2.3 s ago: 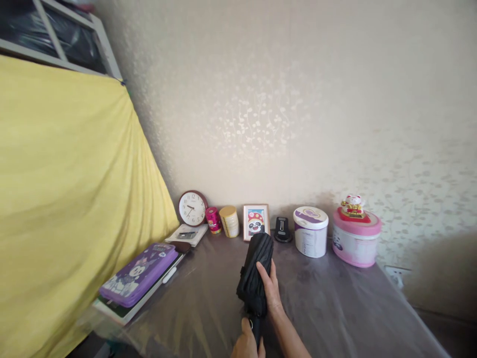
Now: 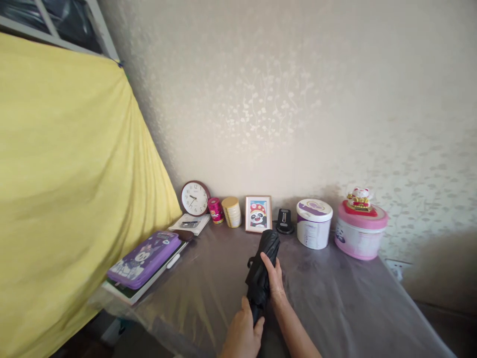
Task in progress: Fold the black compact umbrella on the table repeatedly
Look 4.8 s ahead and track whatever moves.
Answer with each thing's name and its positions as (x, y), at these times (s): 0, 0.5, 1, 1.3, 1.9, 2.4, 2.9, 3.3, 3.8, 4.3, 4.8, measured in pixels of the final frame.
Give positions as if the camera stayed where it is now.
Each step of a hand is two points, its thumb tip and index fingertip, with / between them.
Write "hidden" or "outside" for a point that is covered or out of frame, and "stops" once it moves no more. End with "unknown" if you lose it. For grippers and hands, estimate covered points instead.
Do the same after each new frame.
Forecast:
black compact umbrella: (261, 275) (258, 277) (256, 278) (254, 278) (255, 280) (251, 282) (245, 285) (241, 291) (228, 283) (233, 286) (238, 285)
left hand: (260, 316)/(251, 300) (263, 314)/(249, 297) (267, 311)/(258, 294) (257, 319)/(241, 290) (262, 318)/(244, 292) (250, 299)/(228, 277) (254, 302)/(243, 273) (250, 303)/(243, 277) (233, 290)/(229, 271) (235, 302)/(227, 271) (244, 296)/(241, 283)
right hand: (263, 254)/(264, 253) (258, 255)/(258, 253) (260, 256)/(254, 258) (254, 258)/(256, 257) (257, 257)/(252, 260) (255, 259)/(250, 261) (244, 265)/(258, 248) (244, 269)/(242, 270) (238, 272)/(240, 279) (236, 274)/(238, 280) (252, 258)/(249, 262)

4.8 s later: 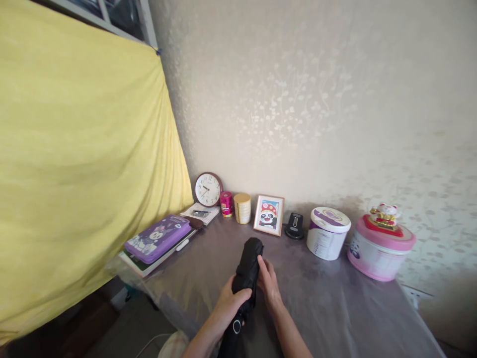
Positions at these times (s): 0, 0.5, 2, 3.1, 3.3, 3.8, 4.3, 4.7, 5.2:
black compact umbrella: (244, 279) (256, 297) (250, 300) (252, 300) (253, 302) (253, 299) (250, 293) (249, 295) (263, 278)
left hand: (250, 291)/(248, 279) (251, 315)/(247, 297) (236, 337)/(239, 297) (236, 337)/(236, 294) (236, 339)/(237, 296) (236, 336)/(236, 295) (220, 317)/(221, 286) (216, 328)/(232, 290) (236, 324)/(233, 303)
right hand: (261, 257)/(256, 259) (277, 255)/(272, 256) (245, 278)/(240, 273) (273, 294)/(270, 291) (275, 303)/(271, 299) (267, 311)/(261, 306) (301, 328)/(296, 338) (299, 332)/(292, 337) (310, 338)/(299, 333)

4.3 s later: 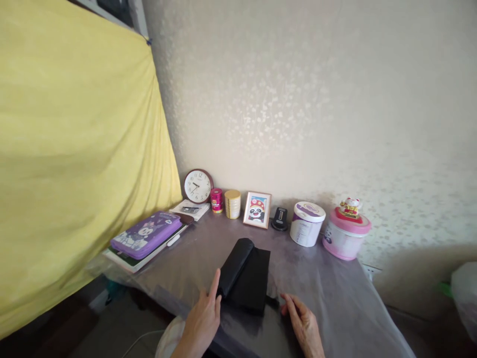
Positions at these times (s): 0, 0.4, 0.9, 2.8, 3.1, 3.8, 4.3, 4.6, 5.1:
black compact umbrella: (243, 275) (242, 277) (255, 261) (265, 277) (264, 281) (272, 293) (269, 295) (269, 297) (269, 303)
left hand: (216, 298)/(217, 273) (213, 308)/(226, 274) (233, 299)/(229, 285) (255, 315)/(247, 312) (258, 320)/(254, 305) (251, 336)/(244, 302) (251, 345)/(249, 304) (247, 346)/(249, 305) (245, 351)/(251, 305)

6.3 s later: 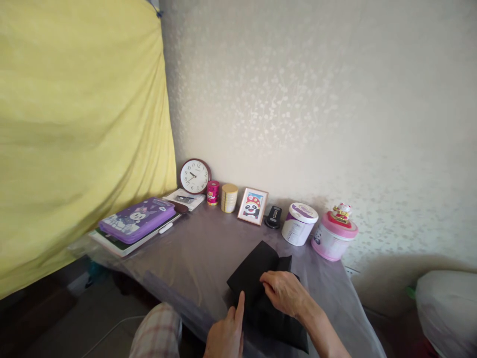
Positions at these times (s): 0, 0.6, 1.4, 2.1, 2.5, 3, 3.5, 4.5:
left hand: (233, 336)/(244, 294) (234, 337)/(241, 294) (232, 337)/(246, 295) (227, 307)/(237, 288) (257, 302)/(266, 293) (246, 314)/(255, 288) (231, 334)/(245, 292) (234, 334)/(242, 294)
right hand: (270, 283)/(264, 287) (251, 300)/(248, 284) (256, 252)/(256, 247) (236, 317)/(229, 300) (236, 340)/(226, 333) (261, 328)/(286, 302) (260, 310)/(271, 292) (245, 293)/(245, 274)

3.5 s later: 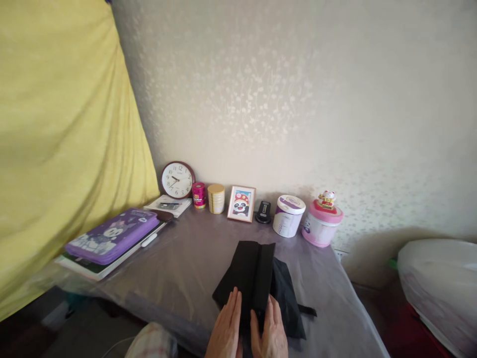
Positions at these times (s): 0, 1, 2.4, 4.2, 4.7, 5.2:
left hand: (228, 340)/(238, 295) (232, 338)/(236, 297) (255, 291)/(262, 281) (241, 298)/(245, 277) (235, 305)/(240, 282) (234, 303)/(240, 285)
right hand: (254, 311)/(264, 290) (237, 296)/(236, 277) (228, 311)/(221, 298) (276, 316)/(290, 291) (255, 318)/(252, 306) unknown

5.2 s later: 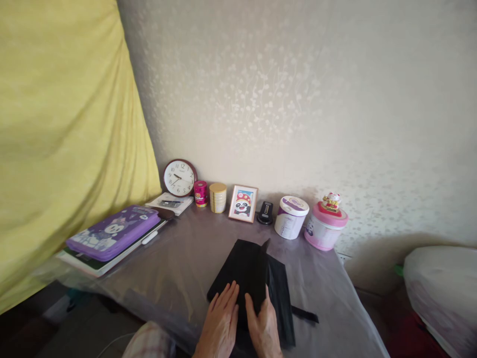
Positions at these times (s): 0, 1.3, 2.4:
left hand: (234, 306)/(240, 287) (235, 302)/(238, 291) (219, 303)/(216, 300)

